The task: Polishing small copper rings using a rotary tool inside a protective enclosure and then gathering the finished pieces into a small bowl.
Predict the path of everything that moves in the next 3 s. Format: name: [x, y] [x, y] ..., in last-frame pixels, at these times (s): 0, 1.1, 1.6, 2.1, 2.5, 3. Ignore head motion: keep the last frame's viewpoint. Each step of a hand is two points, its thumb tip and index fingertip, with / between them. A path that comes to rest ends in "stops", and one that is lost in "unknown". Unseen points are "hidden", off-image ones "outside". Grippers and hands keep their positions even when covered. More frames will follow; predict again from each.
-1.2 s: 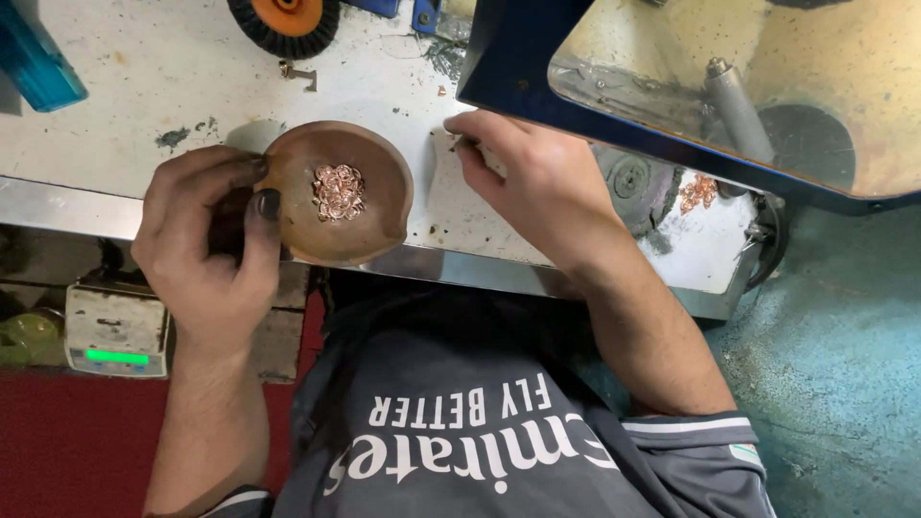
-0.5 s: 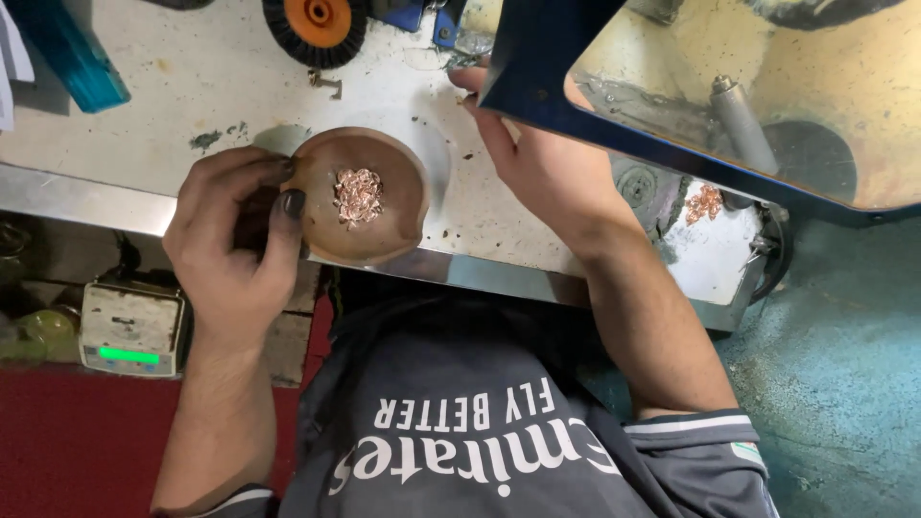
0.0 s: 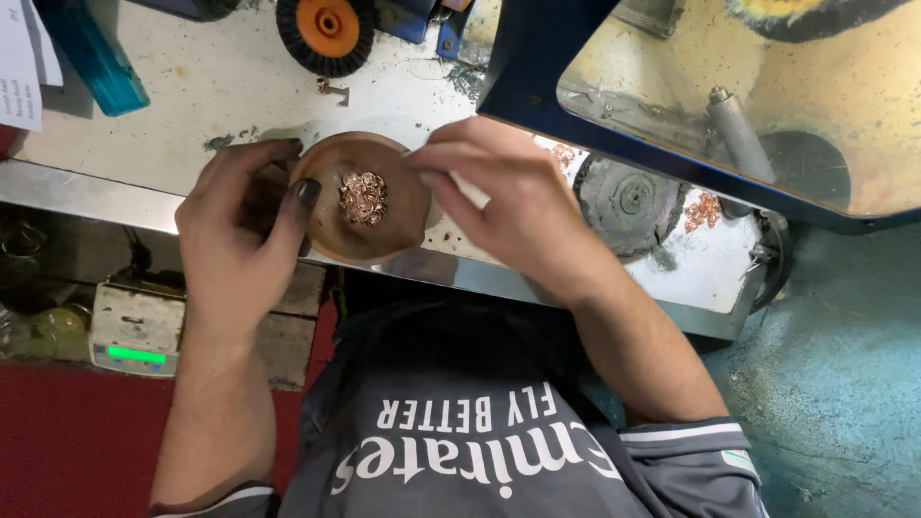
brown clay bowl with copper rings: [361, 197] [352, 194] [265, 244] [144, 273] [169, 261] [171, 258]
left hand: [301, 184]/[290, 150] [284, 170]/[293, 145] [188, 258]/[182, 224] [99, 300]/[86, 280] [134, 269]/[126, 255] [141, 258]/[127, 261]
right hand: [428, 168]/[412, 153] [479, 212]/[465, 201] [495, 239]/[484, 235] [503, 242]/[490, 236] [502, 239]/[489, 233] [496, 231]/[485, 226]

